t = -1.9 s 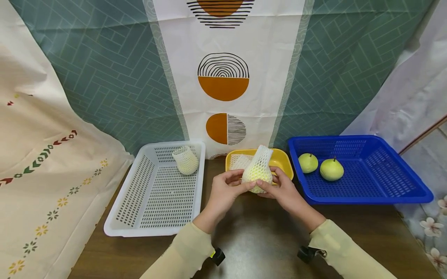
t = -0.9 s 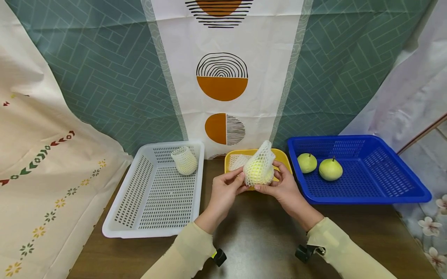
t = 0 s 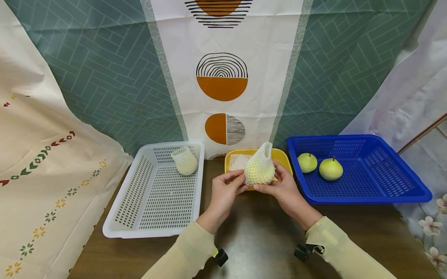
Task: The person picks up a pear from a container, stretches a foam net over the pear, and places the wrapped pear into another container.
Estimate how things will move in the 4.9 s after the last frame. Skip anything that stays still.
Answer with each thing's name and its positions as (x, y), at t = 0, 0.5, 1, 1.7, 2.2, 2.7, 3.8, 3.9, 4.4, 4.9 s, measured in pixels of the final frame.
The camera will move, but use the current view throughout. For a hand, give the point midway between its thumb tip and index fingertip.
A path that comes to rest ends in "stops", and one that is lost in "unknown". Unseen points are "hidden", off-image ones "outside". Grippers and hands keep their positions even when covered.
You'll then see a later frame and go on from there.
pear in white foam net: (260, 168) (256, 165) (250, 162) (250, 160) (251, 160) (249, 164) (238, 171) (236, 172) (224, 172) (193, 161)
left hand: (244, 173) (248, 169) (243, 167) (238, 163) (237, 161) (243, 164) (240, 176) (238, 177) (226, 177) (196, 164)
right hand: (258, 172) (257, 171) (259, 167) (261, 166) (257, 164) (257, 165) (247, 169) (244, 170) (233, 171) (223, 180)

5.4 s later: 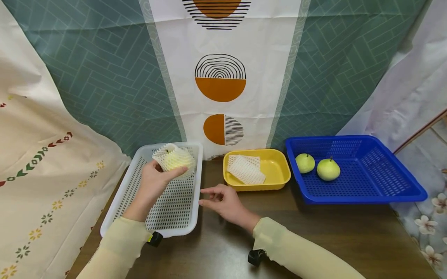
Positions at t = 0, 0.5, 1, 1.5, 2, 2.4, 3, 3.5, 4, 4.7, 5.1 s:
pear in white foam net: (176, 161) (163, 161) (157, 157) (152, 160) (152, 161) (155, 163) (161, 164) (167, 163) stops
left hand: (176, 164) (165, 164) (159, 158) (150, 161) (147, 160) (149, 163) (154, 163) (162, 164) (163, 165) (162, 161) (156, 154)

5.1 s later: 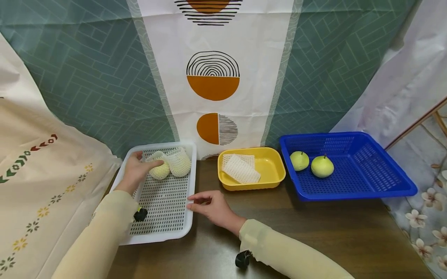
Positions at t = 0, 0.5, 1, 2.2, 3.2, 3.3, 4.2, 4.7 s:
left hand: (148, 155) (145, 145) (164, 140) (212, 167) (258, 165) (261, 165) (291, 179) (294, 181)
right hand: (186, 203) (186, 204) (203, 186) (243, 175) (295, 144) (303, 141) (319, 150) (316, 157)

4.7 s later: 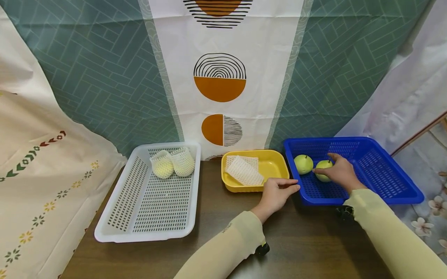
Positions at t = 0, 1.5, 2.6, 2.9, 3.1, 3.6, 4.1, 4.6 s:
yellow-green pear: (325, 170) (322, 173) (292, 167) (280, 175) (274, 180) (266, 187) (261, 191) (260, 195)
left hand: (297, 184) (300, 184) (266, 173) (255, 173) (257, 175) (261, 186) (259, 192) (257, 197)
right hand: (320, 161) (320, 172) (285, 165) (274, 174) (268, 180) (260, 189) (257, 193) (257, 197)

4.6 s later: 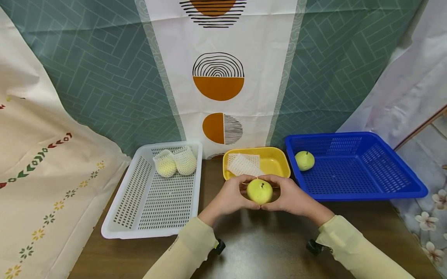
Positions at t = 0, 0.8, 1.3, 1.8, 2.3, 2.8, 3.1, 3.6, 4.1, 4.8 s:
yellow-green pear: (259, 191) (262, 202) (261, 203) stops
left hand: (258, 193) (260, 204) (258, 206) (257, 207) (256, 207) (255, 206) (251, 203) (246, 179) (235, 173) (232, 179)
right hand: (258, 193) (259, 204) (258, 205) (258, 206) (257, 206) (256, 205) (260, 202) (265, 186) (262, 171) (256, 169)

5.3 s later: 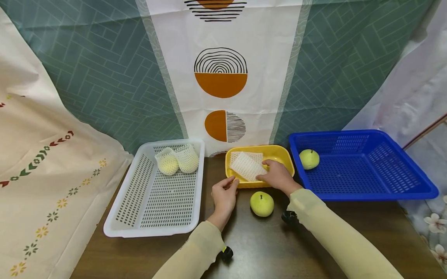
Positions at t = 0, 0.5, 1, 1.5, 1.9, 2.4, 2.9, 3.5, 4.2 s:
white foam net sleeve: (249, 167) (247, 167) (247, 167) (248, 165) (251, 160) (251, 157) (244, 158) (241, 155) (261, 175)
left hand: (235, 178) (235, 179) (235, 179) (235, 178) (235, 179) (235, 174) (249, 167) (241, 163) (249, 167)

